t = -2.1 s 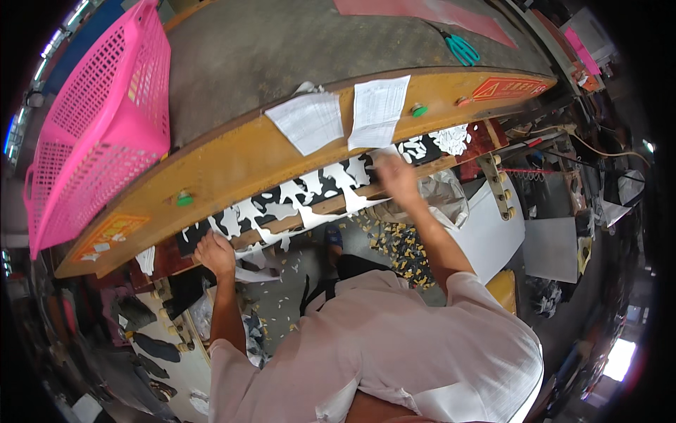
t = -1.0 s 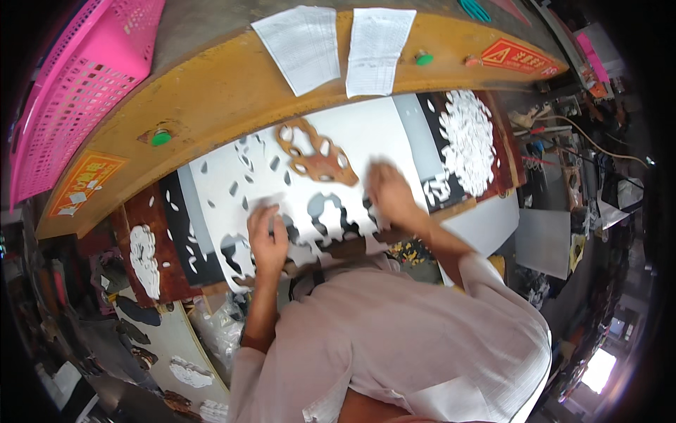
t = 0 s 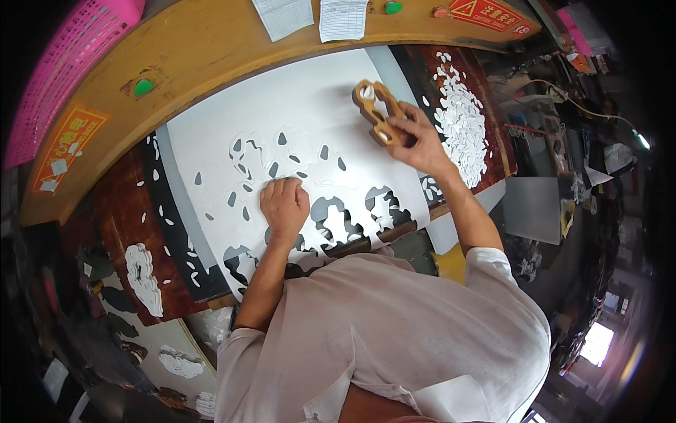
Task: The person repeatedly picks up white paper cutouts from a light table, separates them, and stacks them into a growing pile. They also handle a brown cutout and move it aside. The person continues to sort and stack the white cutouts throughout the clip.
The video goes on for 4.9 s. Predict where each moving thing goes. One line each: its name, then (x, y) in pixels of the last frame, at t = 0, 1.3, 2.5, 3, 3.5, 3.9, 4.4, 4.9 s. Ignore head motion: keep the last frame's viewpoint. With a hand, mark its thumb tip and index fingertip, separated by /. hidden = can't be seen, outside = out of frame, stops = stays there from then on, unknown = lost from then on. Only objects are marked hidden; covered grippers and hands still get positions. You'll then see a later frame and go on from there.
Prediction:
brown cutting die: (382, 113) hidden (397, 172) (397, 172) (397, 172) (397, 172) (370, 184) (480, 188)
large white sheet: (296, 164) (326, 224) (321, 220) (330, 226) (339, 220) (329, 221) (321, 221) (321, 221)
red-brown sliding press table: (301, 174) (345, 228) (334, 229) (350, 230) (379, 205) (356, 215) (332, 222) (332, 222)
left hand: (297, 188)/(299, 183) (334, 236)/(327, 237) (343, 234)/(335, 236) (337, 229)/(329, 231) (323, 226)/(312, 229) (345, 252)/(342, 254) (374, 230)/(369, 236) (377, 228)/(371, 237)
right hand: (387, 150)/(386, 121) (447, 184)/(470, 162) (413, 158)/(413, 162) (462, 167)/(450, 171) (410, 191)/(412, 192) (421, 202)/(425, 188) (379, 208)/(369, 179) (501, 187)/(475, 166)

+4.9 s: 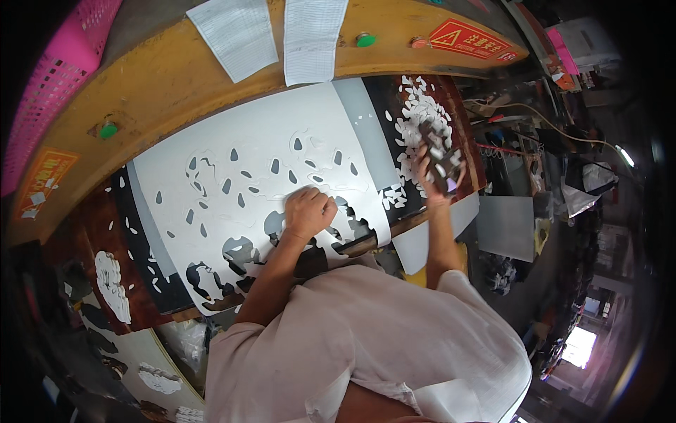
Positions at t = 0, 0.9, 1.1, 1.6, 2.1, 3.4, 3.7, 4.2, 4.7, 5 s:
brown cutting die: (440, 157) (377, 114) (377, 117) (384, 131) stops
white perforated cutout: (322, 174) (322, 174) (322, 174) (325, 168) (151, 197) (237, 207) (207, 186) (269, 222) (255, 245) (224, 220)
left hand: (327, 198)/(320, 207) (329, 208)/(325, 215) (343, 217)/(338, 208) (353, 193)/(347, 174) (117, 225)/(128, 213) (197, 217)/(214, 212) (206, 222)/(214, 208) (231, 243)/(240, 238) (221, 211)/(247, 202) (199, 224)/(214, 221)
right hand: (464, 158)/(435, 136) (376, 137)/(386, 112) (375, 156)/(381, 146) (368, 183)/(357, 183) (367, 180)/(369, 175) (268, 230)/(266, 235) (298, 221)/(285, 221) (282, 226)/(272, 213) (279, 240)/(270, 236) (238, 231)/(232, 221)

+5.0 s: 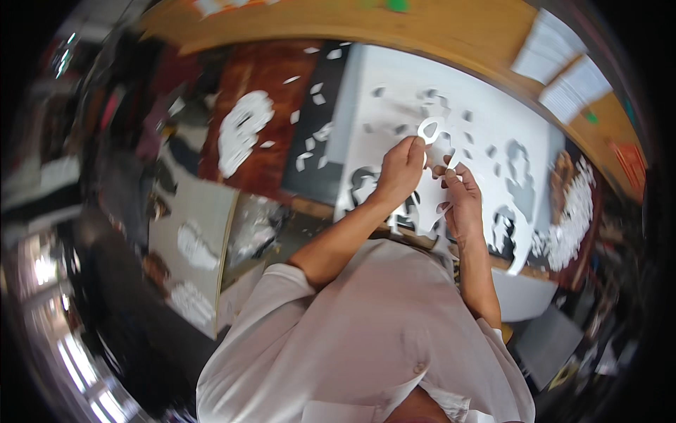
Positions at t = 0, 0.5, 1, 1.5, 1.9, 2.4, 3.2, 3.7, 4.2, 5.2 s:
white perforated cutout: (436, 153) (244, 117) (245, 125) stops
white perforated cutout: (482, 152) (482, 152) (482, 152) (488, 170) (491, 183) (478, 169) (469, 185) (514, 184) (515, 193) (464, 156)
left hand: (413, 140)/(420, 148) (231, 88)/(229, 97) (412, 179)/(414, 172) (474, 181)/(482, 166) (474, 181)/(477, 163) (457, 154)/(458, 154) (449, 170)/(450, 177) (477, 158)/(479, 168) (503, 168)/(500, 171) (397, 121)/(410, 116)
right hand: (444, 171)/(438, 160) (404, 202)/(397, 195) (504, 216)/(510, 212) (484, 203)/(483, 202) (493, 192)/(487, 205) (487, 182)/(472, 184) (462, 187)/(463, 180) (509, 206)/(522, 199) (500, 212)/(498, 204) (501, 179)/(501, 156)

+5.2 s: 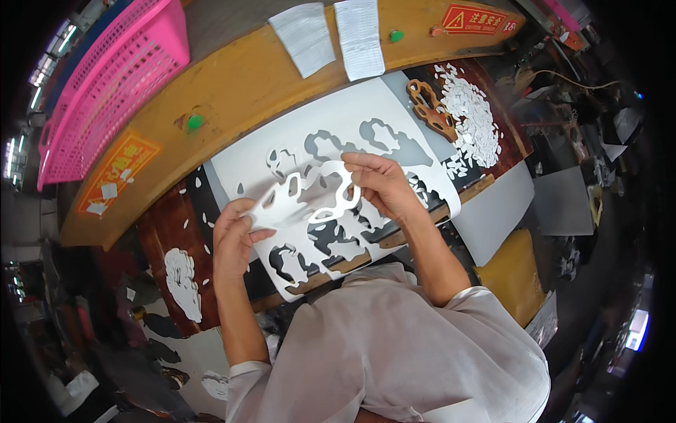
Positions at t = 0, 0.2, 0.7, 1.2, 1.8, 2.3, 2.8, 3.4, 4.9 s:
white perforated cutout: (303, 196) (317, 221) (287, 234) (174, 295) (182, 280) (183, 279) (183, 279) hidden hidden
white perforated cutout: (292, 181) (292, 181) (292, 181) (292, 181) (292, 181) (292, 181) (299, 188) (211, 152) (200, 240)
left hand: (250, 213)/(258, 199) (283, 239)/(288, 216) (278, 237)/(276, 224) (182, 312)/(171, 301) (207, 311)/(189, 308) (306, 219)/(297, 198) (326, 218)/(310, 195) (204, 182)/(207, 173) (166, 260)/(173, 252)
right hand: (355, 173)/(344, 156) (348, 185)/(338, 169) (303, 204)/(292, 186) (204, 238)/(194, 246) (265, 243)/(251, 240) (353, 213)/(356, 211) (333, 210)/(330, 219) (331, 213)/(334, 215) (328, 223)/(321, 214)

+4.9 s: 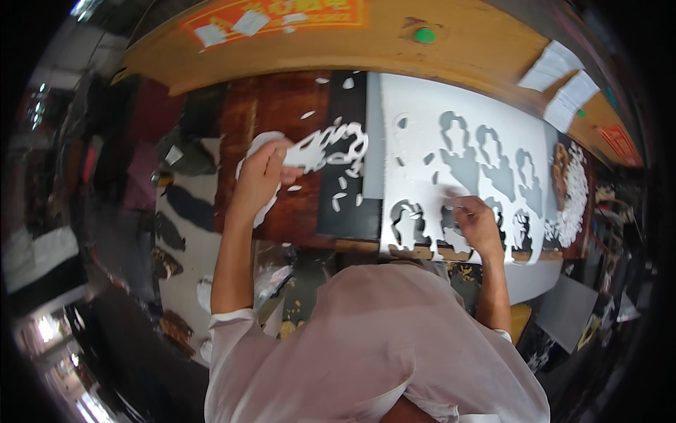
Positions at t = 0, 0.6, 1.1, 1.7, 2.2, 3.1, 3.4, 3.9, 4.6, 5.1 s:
white perforated cutout: (322, 148) (269, 168) (262, 165) (262, 165) (262, 165) (262, 165) (262, 165) (262, 165) (262, 165) hidden
white perforated cutout: (415, 153) (415, 153) (412, 155) (321, 112) (391, 129) (347, 135) (362, 157) (423, 192) (417, 187) (320, 120)
left hand: (282, 149)/(292, 145) (262, 219)/(257, 205) (413, 203)/(416, 181) (312, 104)/(323, 99) (367, 131)/(379, 138) (322, 145)/(331, 144) (354, 180)/(359, 179) (395, 225)/(394, 217) (399, 230)/(398, 219) (288, 112)/(315, 94)
right hand: (458, 212)/(456, 200) (441, 207)/(437, 198) (435, 210)/(432, 213) (413, 192)/(401, 199) (429, 180)/(427, 171) (401, 186)/(396, 182) (368, 190)/(370, 195) (457, 181)/(455, 170) (429, 190)/(430, 188) (448, 178)/(447, 168)

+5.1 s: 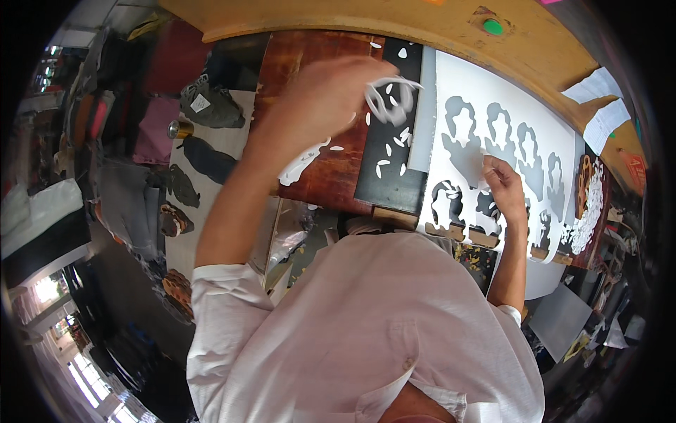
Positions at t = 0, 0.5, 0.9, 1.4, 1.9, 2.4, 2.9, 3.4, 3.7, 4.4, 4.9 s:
white perforated cutout: (391, 98) (313, 124) hidden hidden hidden hidden hidden hidden hidden hidden hidden
stack of white cutouts: (301, 164) (301, 164) (287, 131) (288, 139) (299, 159) (302, 147) (301, 139) (298, 167) (320, 160) (322, 150) (322, 150)
left hand: (364, 86)/(395, 73) (294, 183)/(291, 153) (307, 171)/(277, 146) (316, 165)/(288, 155) (331, 165)/(298, 146) (330, 156)/(304, 141) (320, 152)/(296, 140) (313, 157)/(323, 146) (335, 154)/(335, 153) (260, 276)/(263, 271) (242, 265)/(251, 265)
right hand: (487, 170)/(486, 160) (408, 139)/(407, 131) (331, 89)/(336, 83) (333, 119)/(328, 103) (360, 129)/(338, 105) (347, 123)/(329, 106) (339, 117)/(321, 95) (338, 109)/(347, 92) (348, 160)/(348, 156) (324, 206)/(325, 189) (249, 255)/(257, 252)

